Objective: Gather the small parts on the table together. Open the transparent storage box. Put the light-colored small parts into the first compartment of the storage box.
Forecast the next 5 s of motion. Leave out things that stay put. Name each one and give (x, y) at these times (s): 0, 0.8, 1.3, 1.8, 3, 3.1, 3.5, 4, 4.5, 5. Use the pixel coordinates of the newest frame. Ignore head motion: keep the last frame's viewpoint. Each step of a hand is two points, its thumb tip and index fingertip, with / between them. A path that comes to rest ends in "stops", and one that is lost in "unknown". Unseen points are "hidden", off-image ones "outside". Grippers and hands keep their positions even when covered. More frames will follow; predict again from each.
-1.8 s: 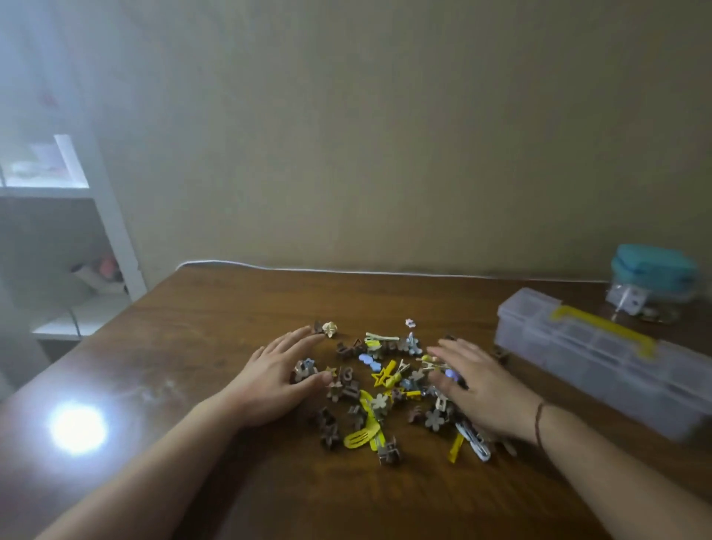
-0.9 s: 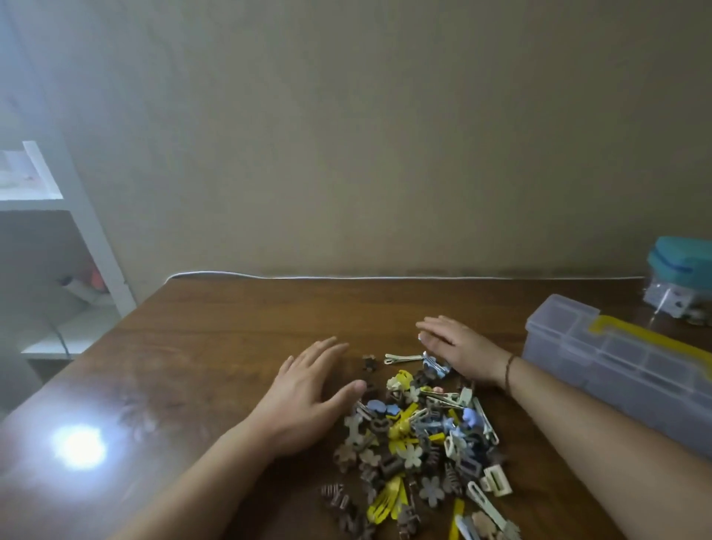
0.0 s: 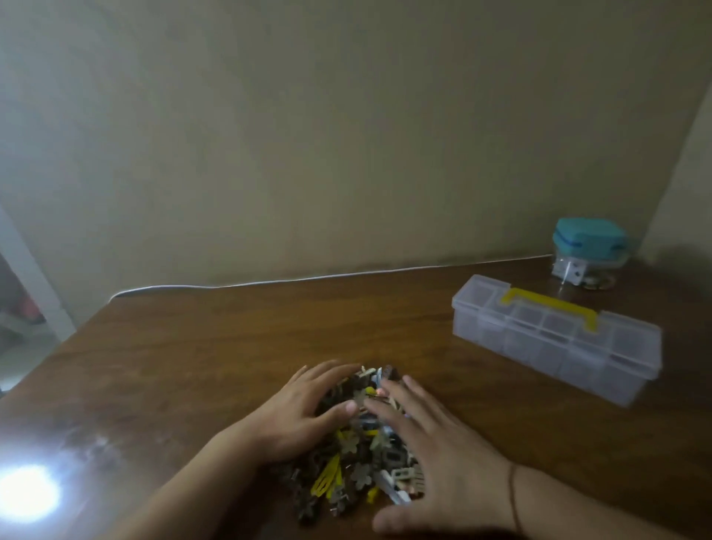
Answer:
transparent storage box with yellow handle: (554, 340) (551, 342) (537, 362) (544, 366) (561, 371) (565, 371) (573, 375) (562, 375) (548, 364) (512, 358)
left hand: (358, 400)/(362, 362) (500, 344)/(523, 290) (479, 363)/(501, 327) (529, 388)/(548, 313) (471, 400)/(448, 291) (475, 399)/(454, 291) (476, 399)/(442, 286) (479, 402)/(448, 289) (390, 413)/(391, 357) (358, 425)/(358, 380)
right hand: (374, 521)/(360, 390) (603, 383)/(605, 335) (607, 411)/(665, 307) (599, 408)/(636, 313) (504, 406)/(497, 327) (487, 393)/(482, 321) (494, 376)/(484, 320) (565, 305)/(556, 305) (568, 407)/(545, 360) (427, 417)/(389, 404)

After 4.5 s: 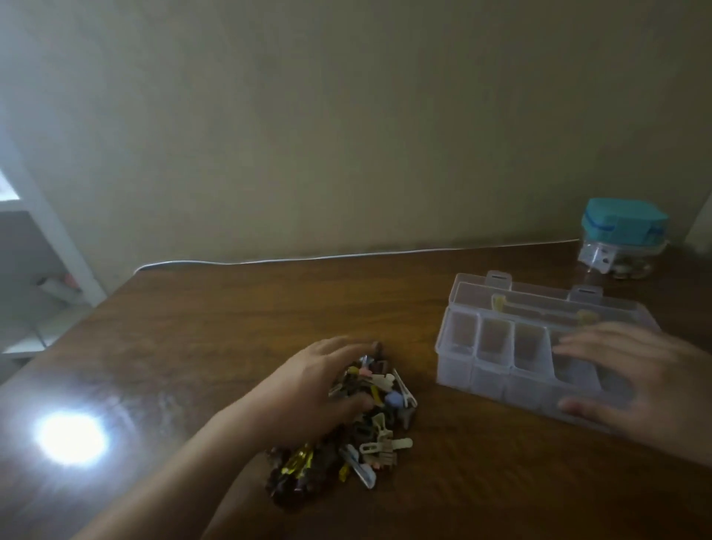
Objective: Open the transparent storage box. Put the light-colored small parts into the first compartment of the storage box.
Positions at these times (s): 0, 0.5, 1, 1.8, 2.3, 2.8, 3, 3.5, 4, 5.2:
transparent storage box with yellow handle: (551, 356) (519, 351) stops
thin white hair clip: (403, 386) (403, 386) (422, 408) (437, 368) hidden hidden hidden hidden hidden hidden
cream slotted hair clip: (386, 445) (386, 445) (386, 445) (386, 445) (386, 445) (376, 456) (412, 367) (434, 368) stops
long pale wavy hair clip: (359, 465) (359, 465) (359, 465) (359, 465) (359, 465) (359, 465) (359, 465) (359, 465) (351, 510) hidden
cream hair clip with colored beads: hidden (362, 373) (362, 373) (362, 373) (362, 373) (362, 373) (362, 373) (362, 373) (362, 373) (374, 360)
left hand: (374, 395)/(382, 339) (338, 404)/(345, 360) (386, 380)/(393, 327) (360, 379)/(374, 364) (345, 380)/(357, 386) (364, 392)/(386, 372) (363, 395)/(375, 383) (342, 378)/(353, 376) (337, 373)/(339, 369) (379, 370)/(387, 355)
right hand: (565, 404)/(549, 352) (411, 402)/(374, 385) (417, 409)/(409, 405) (439, 353)/(416, 357) (385, 447)/(367, 437) (369, 441)/(365, 427) (413, 367)/(412, 374) (418, 345)/(424, 350) (356, 533)/(349, 506) (429, 354)/(427, 353)

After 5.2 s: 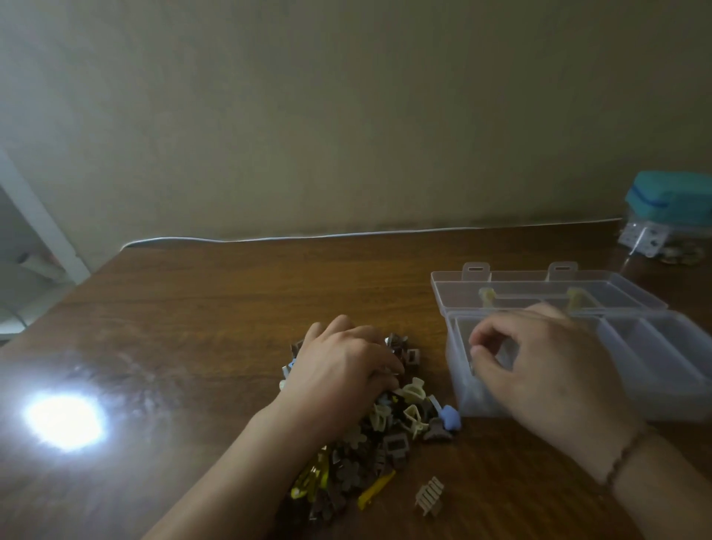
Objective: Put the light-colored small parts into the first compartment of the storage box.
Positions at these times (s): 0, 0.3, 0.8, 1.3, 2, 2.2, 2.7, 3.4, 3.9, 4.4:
cream hair clip with colored beads: (402, 359) (406, 356) (485, 321) (489, 347) hidden hidden hidden hidden hidden hidden
small cream hair clip: (413, 390) (413, 390) (413, 390) (420, 391) (476, 325) (476, 368) hidden hidden hidden hidden
slim cream hair clip: hidden hidden (392, 389) (392, 389) (392, 389) (392, 389) (392, 389) (447, 355) (476, 347) (473, 367)
left hand: (405, 369)/(413, 351) (406, 356)/(415, 348) (385, 351)/(400, 333) (417, 379)/(432, 364) (401, 352)/(419, 335) (390, 368)/(403, 350) (371, 366)/(389, 355) (432, 367)/(433, 346) (342, 337)/(349, 316) (356, 340)/(352, 338)
right hand: (468, 353)/(468, 352) (438, 356)/(434, 336) (486, 336)/(484, 327) (472, 353)/(471, 347) (476, 338)/(471, 325) (476, 358)/(475, 354) (468, 353)/(459, 348) (451, 356)/(440, 343) (495, 347)/(479, 337) (478, 348)/(464, 341)

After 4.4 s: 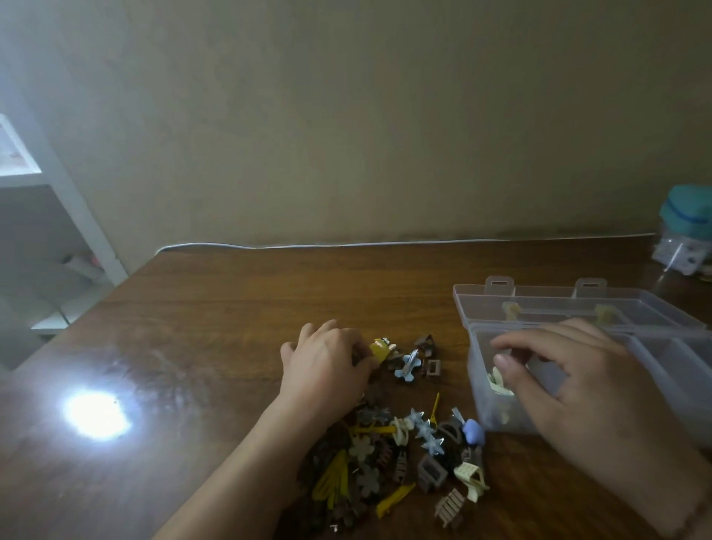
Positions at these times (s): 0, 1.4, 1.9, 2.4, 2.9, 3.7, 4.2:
white bone-shaped hair clip: (299, 402) (299, 402) hidden hidden hidden (503, 358) hidden
left hand: (378, 349)/(373, 346) (296, 388)/(308, 369) (310, 380)/(319, 362) unknown
right hand: (502, 361)/(488, 354) (498, 360)/(487, 361) (483, 361)/(466, 356) unknown

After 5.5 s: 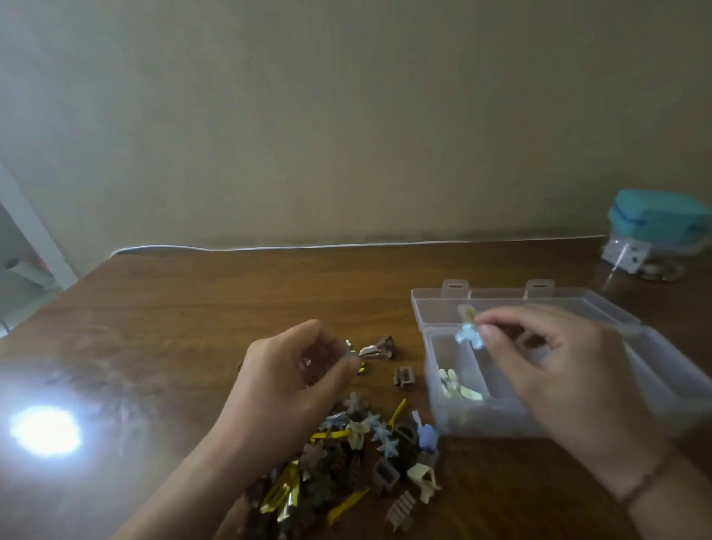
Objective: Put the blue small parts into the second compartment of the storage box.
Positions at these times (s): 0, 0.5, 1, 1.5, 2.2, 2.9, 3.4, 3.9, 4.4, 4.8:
light blue shaped hair clip: (469, 335) (434, 360) stops
pale blue hair clip with metal clasp: (365, 352) (453, 338) (463, 351) hidden hidden hidden hidden hidden hidden hidden
round blue patterned hair clip: hidden (280, 386) (280, 386) (288, 366) (298, 340) (383, 390) (388, 377) (419, 381) stops
left hand: (356, 360)/(349, 367) (439, 344)/(428, 347) (475, 416)/(456, 370) (354, 355)/(365, 337) (294, 346)/(295, 351) (401, 409)/(385, 360) (389, 383)/(389, 371) (338, 392)/(344, 366) (275, 425)/(312, 392) (279, 399)/(306, 376)
right hand: (482, 338)/(470, 322) (466, 359)/(448, 322) (478, 336)/(448, 319) (477, 355)/(450, 331) (445, 363)/(424, 340) (402, 403)/(378, 363) (396, 413)/(383, 359) (444, 383)/(425, 345) (395, 495)/(380, 457) (385, 459)/(381, 448)

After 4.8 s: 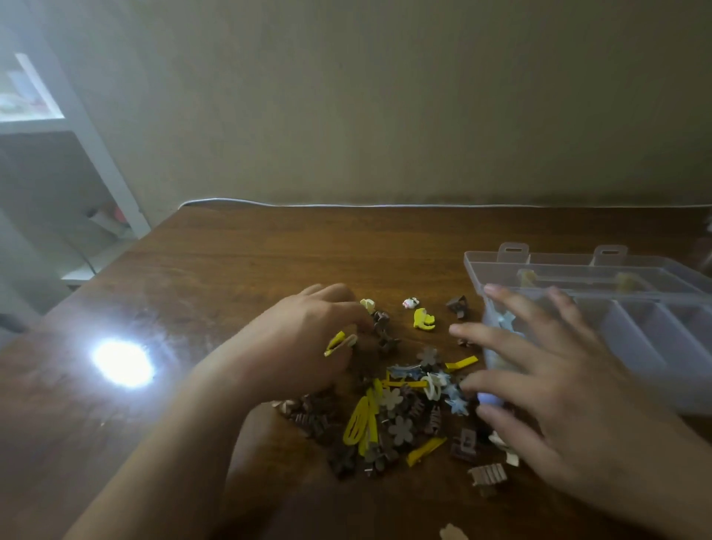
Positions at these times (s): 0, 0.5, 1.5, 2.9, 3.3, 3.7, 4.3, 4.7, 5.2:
transparent storage box with yellow handle: (601, 334) (601, 334) (601, 334) (601, 334) (601, 334) (601, 334) (601, 334) (593, 343) (588, 348)
light blue multi-star hair clip: (453, 395) (455, 388) (540, 293) (504, 310) (504, 310) hidden hidden hidden hidden
gray-blue hair clip: (405, 372) (403, 362) (404, 323) hidden hidden hidden hidden hidden hidden
periwinkle star hair clip: (489, 399) (489, 399) (489, 399) (489, 399) (495, 407) (520, 290) (501, 293) (501, 293) hidden
left hand: (357, 346)/(382, 327) (399, 359)/(399, 353) (403, 330)/(400, 328) (453, 320)/(468, 316) (448, 368)/(460, 359) (442, 344)/(447, 344) (382, 314)/(408, 302) (309, 279)/(330, 268) (300, 307)/(325, 292)
right hand: (475, 411)/(464, 402) (472, 393)/(472, 399) (544, 320)/(552, 285) (522, 372)/(499, 356) (462, 407)/(459, 371) (505, 290)/(518, 286) (501, 341)/(484, 284) (537, 406)/(502, 319) (407, 321)/(382, 286)

